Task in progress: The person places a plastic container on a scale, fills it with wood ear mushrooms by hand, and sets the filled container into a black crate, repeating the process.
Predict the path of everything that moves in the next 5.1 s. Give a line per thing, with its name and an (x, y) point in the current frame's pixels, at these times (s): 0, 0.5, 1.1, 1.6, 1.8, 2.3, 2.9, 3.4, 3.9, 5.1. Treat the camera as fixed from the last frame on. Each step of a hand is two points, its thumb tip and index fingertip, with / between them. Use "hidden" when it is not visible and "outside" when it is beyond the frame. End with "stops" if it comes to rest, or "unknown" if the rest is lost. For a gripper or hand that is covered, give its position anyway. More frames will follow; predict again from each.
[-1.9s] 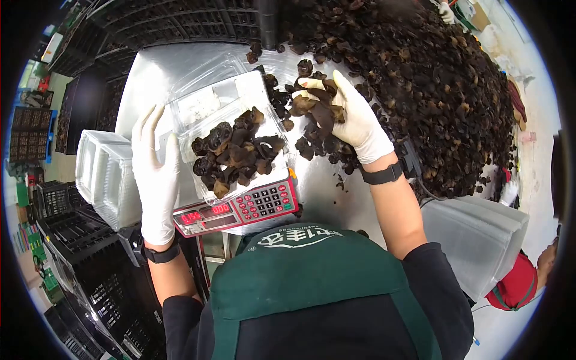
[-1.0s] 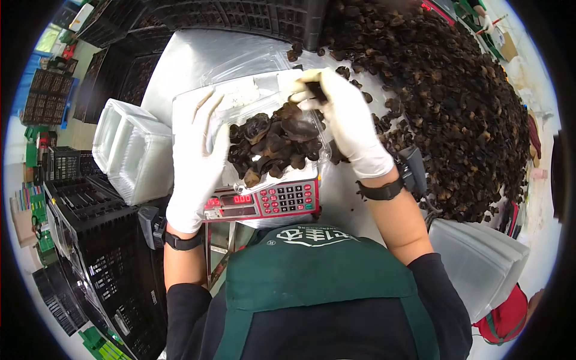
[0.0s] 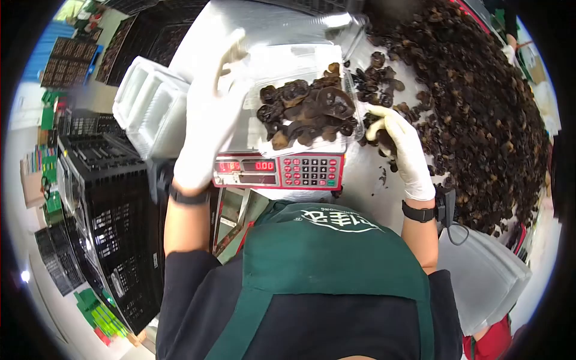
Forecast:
clear plastic clamshell container: (304, 106) (307, 107) (153, 158) (95, 230) hidden hidden hidden hidden hidden hidden
clear plastic clamshell container: hidden hidden hidden hidden hidden (159, 101) (283, 79) (290, 83) (296, 88) (346, 116)
handful of wood ear mushrooms: (385, 140) (366, 143) (311, 185) (359, 165) (378, 170) (408, 182) (398, 78) (424, 106) (407, 263) hidden
left hand: (240, 81)/(240, 38) (261, 150)/(257, 114) (124, 222)/(100, 173) (64, 237)/(62, 227) (83, 181)/(74, 159) (159, 125)/(157, 117) (284, 139)/(297, 110) (292, 142)/(304, 114) (299, 139)/(308, 117) (330, 159)/(359, 140)
right hand: (386, 118)/(370, 111) (360, 123)/(351, 101) (289, 189)/(292, 96) (352, 137)/(337, 117) (376, 142)/(357, 128) (411, 168)/(400, 157) (395, 80)/(398, 66) (415, 103)/(418, 91) (406, 266)/(413, 258) (389, 245)/(398, 234)

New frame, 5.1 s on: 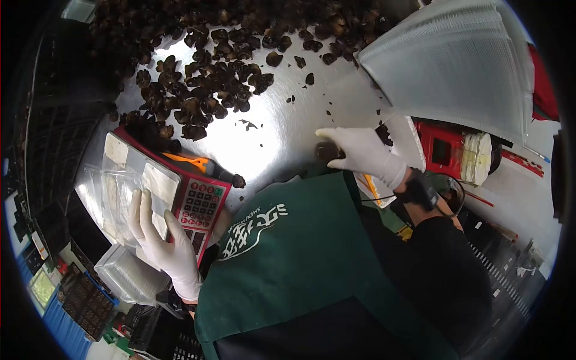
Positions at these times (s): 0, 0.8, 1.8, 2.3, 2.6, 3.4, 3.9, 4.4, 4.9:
handful of wood ear mushrooms: (327, 151) (296, 110) (209, 76) (194, 61) (116, 205) (135, 208) stops
handful of wood ear mushrooms: hidden hidden hidden hidden hidden hidden (207, 61) (172, 63) (169, 95)
left hand: (162, 214)/(145, 191) (161, 226)/(141, 206) (150, 233)/(130, 220) (147, 242)/(127, 232) (141, 240)/(110, 240) (144, 229)/(116, 222) (147, 229)/(120, 223) stops
right hand: (328, 157)/(323, 138) (288, 106)/(286, 110) (192, 85)/(192, 79) (172, 80)/(181, 73) (111, 220)/(106, 200) (221, 97)/(193, 83) (188, 68)/(184, 67) (148, 76)/(146, 71) (149, 108)/(148, 101)

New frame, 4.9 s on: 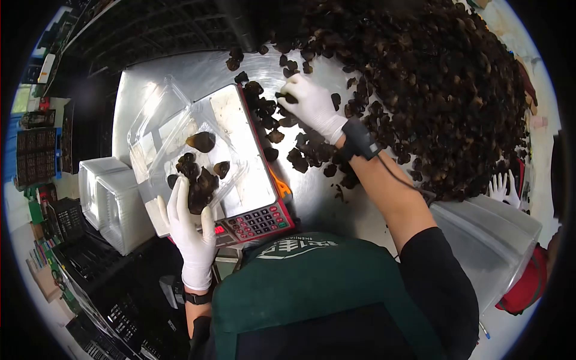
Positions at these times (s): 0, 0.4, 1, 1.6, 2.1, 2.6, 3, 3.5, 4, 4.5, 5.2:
clear plastic clamshell container: (193, 153) (192, 154) (193, 154) (164, 170) (164, 170) (199, 156) (201, 153) stops
handful of wood ear mushrooms: (288, 97) (318, 92) (324, 95) (217, 150) (204, 177) (212, 161) (212, 161) (212, 161) (212, 161) (212, 161) hidden
handful of wood ear mushrooms: hidden hidden hidden hidden hidden hidden hidden (239, 81) (332, 89) (285, 117) (227, 128)
left hand: (204, 208)/(184, 180) (205, 208)/(185, 181) (205, 209)/(184, 181) (207, 194)/(193, 176) (169, 200)/(163, 190) (188, 201)/(181, 179) (202, 194)/(203, 168) (199, 190)/(201, 172) (199, 191)/(200, 171) (200, 190)/(200, 172) (208, 194)/(187, 160)
right hand: (281, 101)/(284, 95) (300, 90)/(313, 91) (318, 72)/(303, 79) (171, 148)/(171, 159) (176, 175)/(168, 155) (371, 215)/(366, 206) (336, 136)/(325, 119) (255, 102)/(248, 87) (325, 80)/(318, 77) (290, 120)/(287, 116) (231, 145)/(228, 120)

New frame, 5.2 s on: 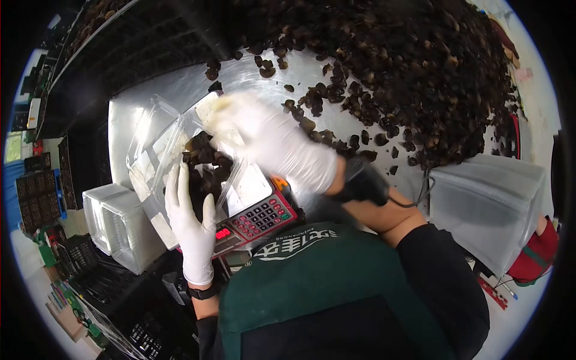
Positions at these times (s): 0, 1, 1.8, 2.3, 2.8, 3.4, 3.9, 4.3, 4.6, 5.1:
handful of wood ear mushrooms: (214, 130) (204, 152) hidden hidden hidden hidden hidden hidden hidden hidden
handful of wood ear mushrooms: hidden (281, 105) (304, 121) (263, 147) (182, 158) hidden hidden hidden hidden hidden
handful of wood ear mushrooms: hidden hidden hidden hidden hidden (367, 156) (378, 170) (341, 158) (378, 145) (379, 118)
left hand: (206, 196)/(182, 166) (207, 194)/(188, 164) (190, 205)/(156, 186) (182, 218)/(151, 202) (157, 235)/(129, 227) (183, 218)/(181, 180) (185, 218)/(170, 193) stops
right hand: (219, 144)/(213, 122) (275, 116)/(273, 111) (298, 125)/(303, 119) (262, 147)/(262, 143) (179, 176)/(171, 156) (360, 160)/(366, 141) (374, 172)/(373, 163) (334, 160)/(337, 146) (373, 150)/(368, 139) (375, 114)/(375, 106)

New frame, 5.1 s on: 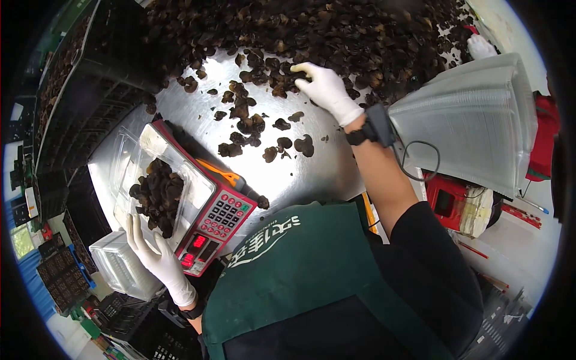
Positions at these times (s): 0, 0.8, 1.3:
handful of wood ear mushrooms: (304, 79) (290, 103) (278, 108)
right hand: (296, 78)/(296, 70) (288, 109)/(290, 103) (277, 113)/(268, 103)

